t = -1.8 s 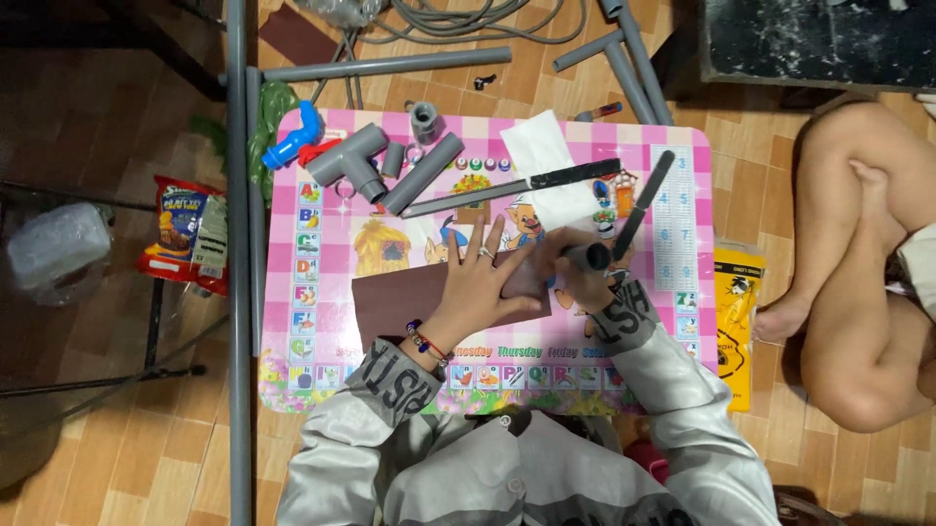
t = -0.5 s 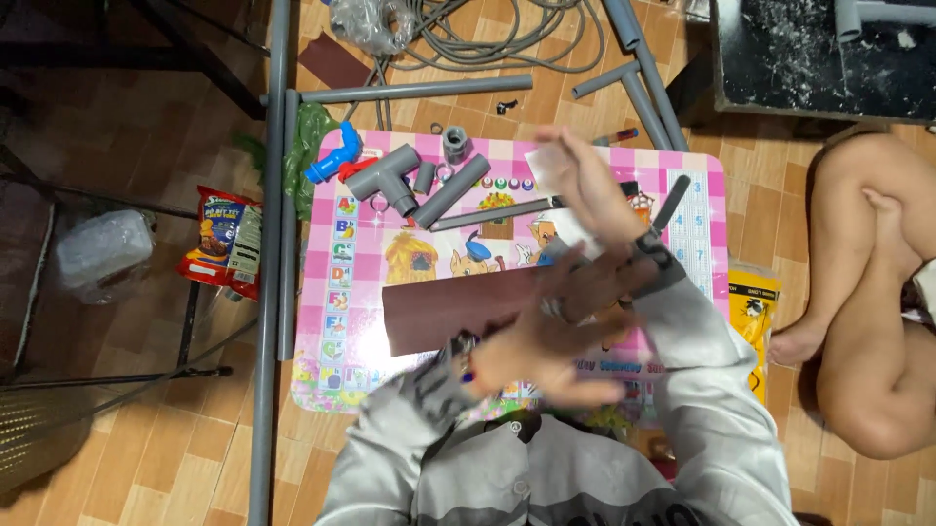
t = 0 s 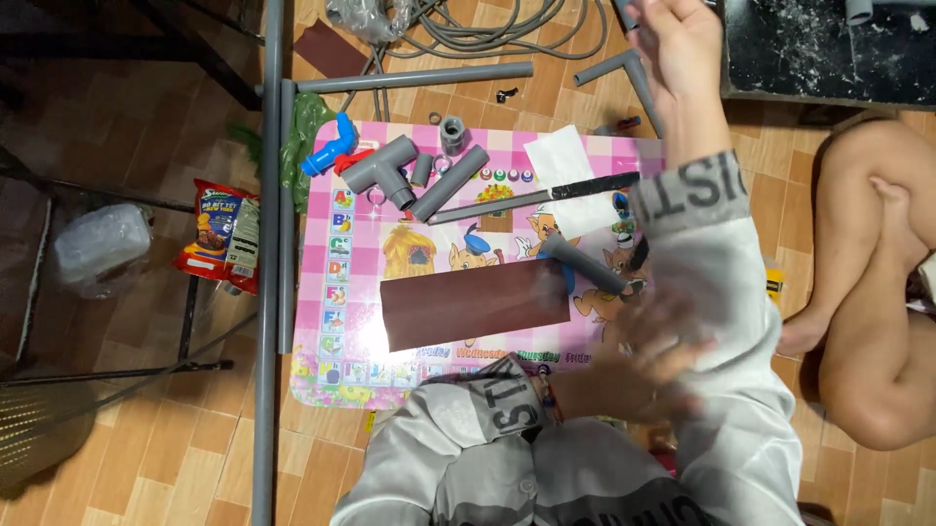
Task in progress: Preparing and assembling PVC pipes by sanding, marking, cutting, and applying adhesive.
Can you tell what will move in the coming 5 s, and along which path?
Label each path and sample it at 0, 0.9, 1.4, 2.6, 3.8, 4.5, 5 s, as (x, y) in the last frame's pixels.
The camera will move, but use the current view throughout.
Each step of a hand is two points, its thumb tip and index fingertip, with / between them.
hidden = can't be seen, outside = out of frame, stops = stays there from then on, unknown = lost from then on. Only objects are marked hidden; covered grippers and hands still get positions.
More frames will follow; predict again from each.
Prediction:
short gray PVC pipe: (584, 263) (572, 253) (606, 216) (581, 266) (588, 259) (562, 274) (582, 267)
long brown sandpaper sheet: (475, 304) (473, 303) (468, 284) stops
left hand: (702, 404)/(711, 338) (556, 308)/(514, 291) (532, 301)/(514, 268) (532, 302)/(514, 272) (542, 315)/(518, 284) stops
right hand: (646, 0)/outside (571, 283)/(580, 261) (613, 228)/(605, 213) (545, 284)/(546, 261) (550, 274)/(560, 253) (538, 289)/(542, 279) (556, 263)/(549, 258)

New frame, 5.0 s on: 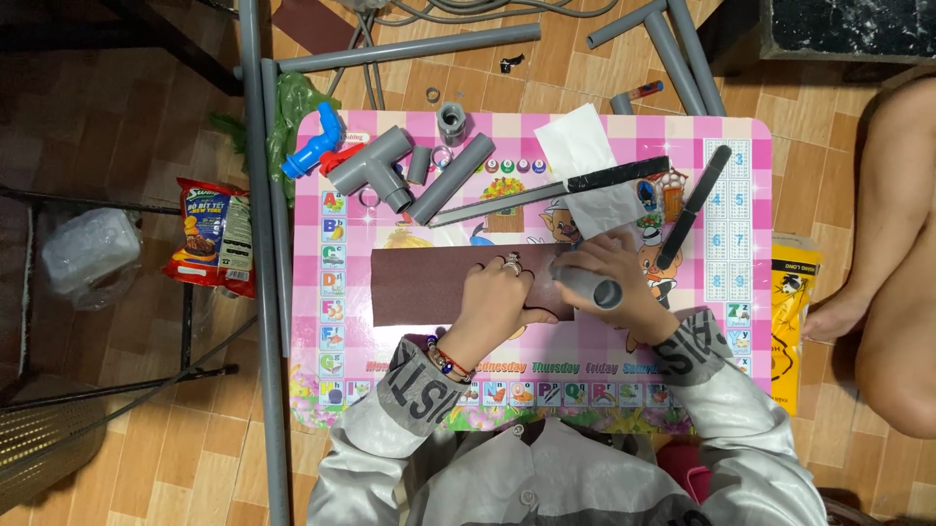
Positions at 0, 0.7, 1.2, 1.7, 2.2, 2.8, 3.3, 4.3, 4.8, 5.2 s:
short gray PVC pipe: (588, 286) (585, 290) (591, 282) (592, 280) (584, 296) (590, 286) (584, 290) (590, 272) (666, 226) (596, 269)
right hand: (561, 271)/(553, 266) (565, 283)/(558, 278) (552, 277)/(562, 266) (553, 285)/(566, 265) (552, 290)/(553, 281) (550, 279)/(556, 260) (547, 294)/(553, 282) (560, 272)/(570, 269) (634, 232)/(629, 229) (570, 274)/(567, 258)

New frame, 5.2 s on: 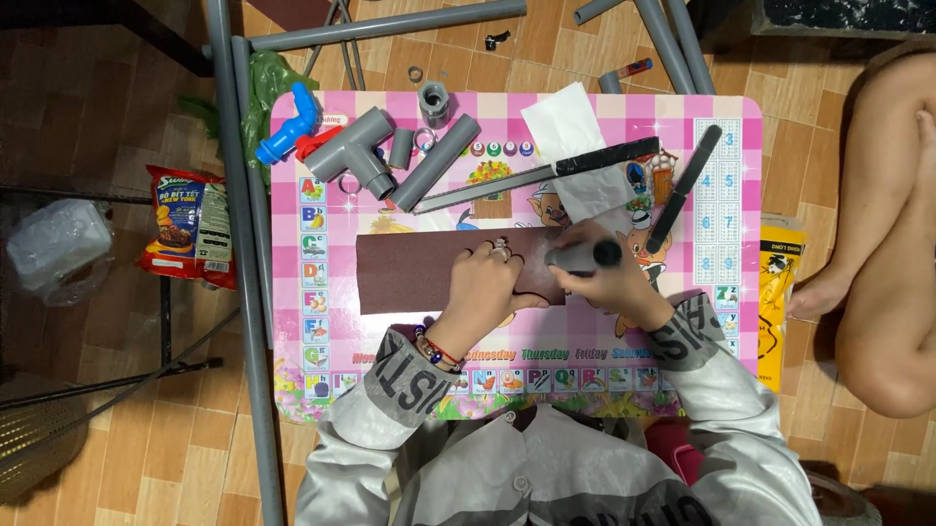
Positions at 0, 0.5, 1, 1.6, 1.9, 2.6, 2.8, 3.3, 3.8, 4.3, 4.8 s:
short gray PVC pipe: (585, 256) (574, 248) (560, 258) (599, 238) (590, 236) (593, 255) (584, 247) (568, 261) (558, 263) (558, 276) (578, 252)
right hand: (559, 261)/(555, 244) (547, 272)/(552, 246) (548, 266)/(551, 244) (569, 235)/(577, 216) (558, 244)/(578, 219) (565, 246)/(569, 226) (573, 269)/(570, 248) (537, 285)/(546, 257) (539, 296)/(548, 263) (540, 284)/(535, 250) (545, 273)/(556, 242)

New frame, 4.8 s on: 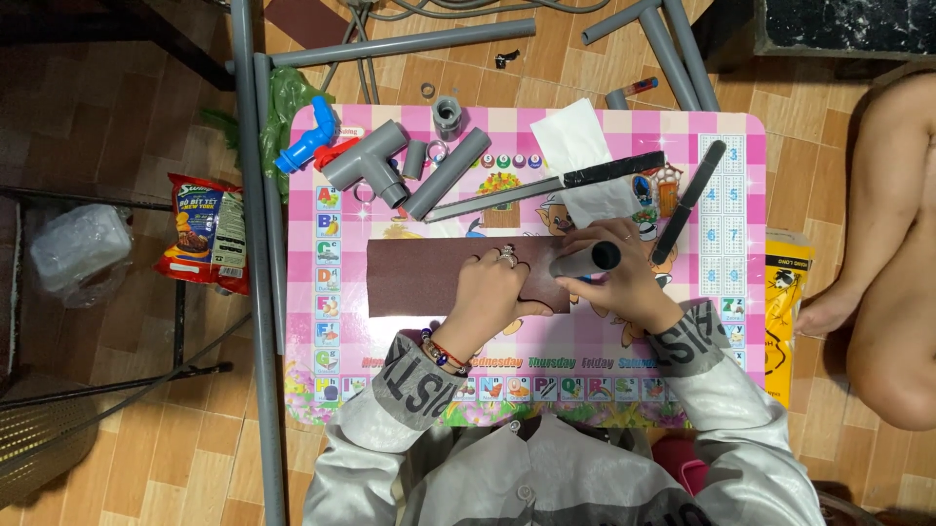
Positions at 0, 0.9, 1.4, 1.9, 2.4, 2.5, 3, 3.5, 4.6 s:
short gray PVC pipe: (585, 260) (579, 257) (585, 258) (593, 265) (592, 279) (595, 275) (588, 268) (589, 275) (619, 244)
long brown sandpaper sheet: (468, 276) (473, 261) (481, 264) stops
left hand: (544, 312)/(520, 281) (551, 304)/(519, 275) (555, 295)/(526, 271) (576, 349)/(549, 266) (573, 359)/(548, 263) stops
right hand: (552, 280)/(563, 250) (552, 282)/(563, 237) (561, 274)/(568, 245) (567, 278)/(568, 260) (561, 292)/(560, 274) (563, 277)/(565, 258) (561, 287)/(571, 263) (561, 294)/(575, 266) (581, 242)/(595, 231)

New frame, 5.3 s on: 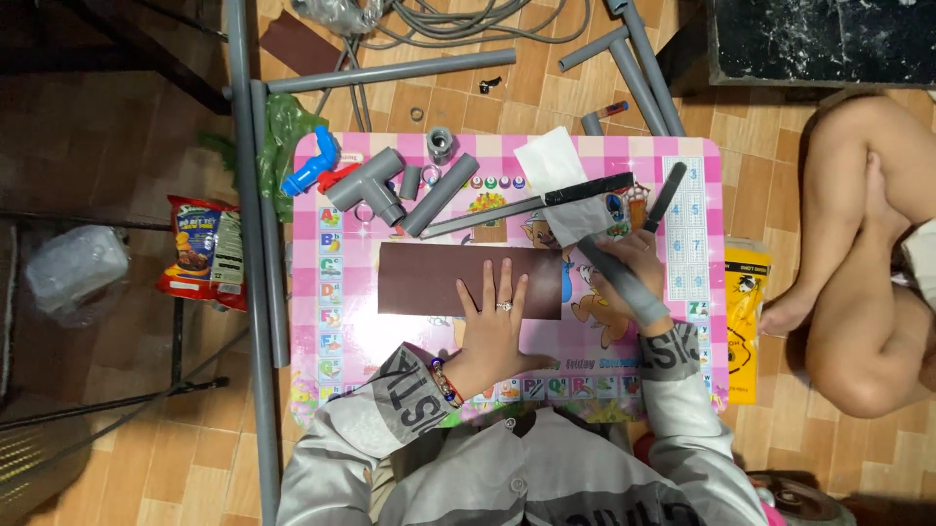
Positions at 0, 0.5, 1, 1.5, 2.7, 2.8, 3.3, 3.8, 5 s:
short gray PVC pipe: (620, 279) (628, 277) (627, 282) (620, 279) (732, 227) (727, 227) (723, 220) (730, 223) (708, 252)
left hand: (550, 365)/(524, 278) (551, 364)/(526, 277) (556, 365)/(529, 277) (560, 363)/(532, 274) (555, 357)/(529, 273) (557, 358)/(533, 274) (557, 361)/(538, 269) (556, 357)/(540, 271) (207, 189)/(256, 181)
right hand: (589, 274)/(597, 243) (593, 263)/(606, 240) (591, 267)/(602, 246) (581, 280)/(593, 244) (715, 212)/(734, 211) (716, 208)/(734, 206) (714, 202)/(734, 198) (724, 204)/(741, 204) (696, 229)/(721, 225)

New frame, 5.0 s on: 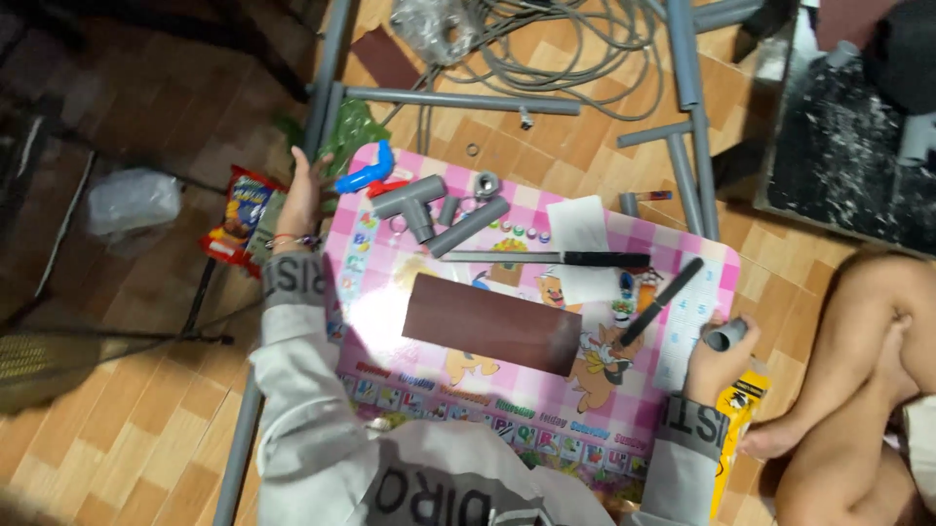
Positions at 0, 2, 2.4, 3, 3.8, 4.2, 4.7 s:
short gray PVC pipe: (724, 335) (616, 316) stops
clear plastic cup: hidden (85, 354) (386, 384) (475, 390) (480, 384) (484, 379) (484, 376)
thin black straw: hidden hidden (423, 403) (530, 446) (574, 461) (545, 455) (539, 415)
left hand: (291, 146)/(330, 152) (189, 350)/(31, 332) (423, 396)/(346, 349) (498, 403)/(449, 368) (507, 409)/(466, 369) (509, 403)/(469, 362) (509, 403)/(469, 361)

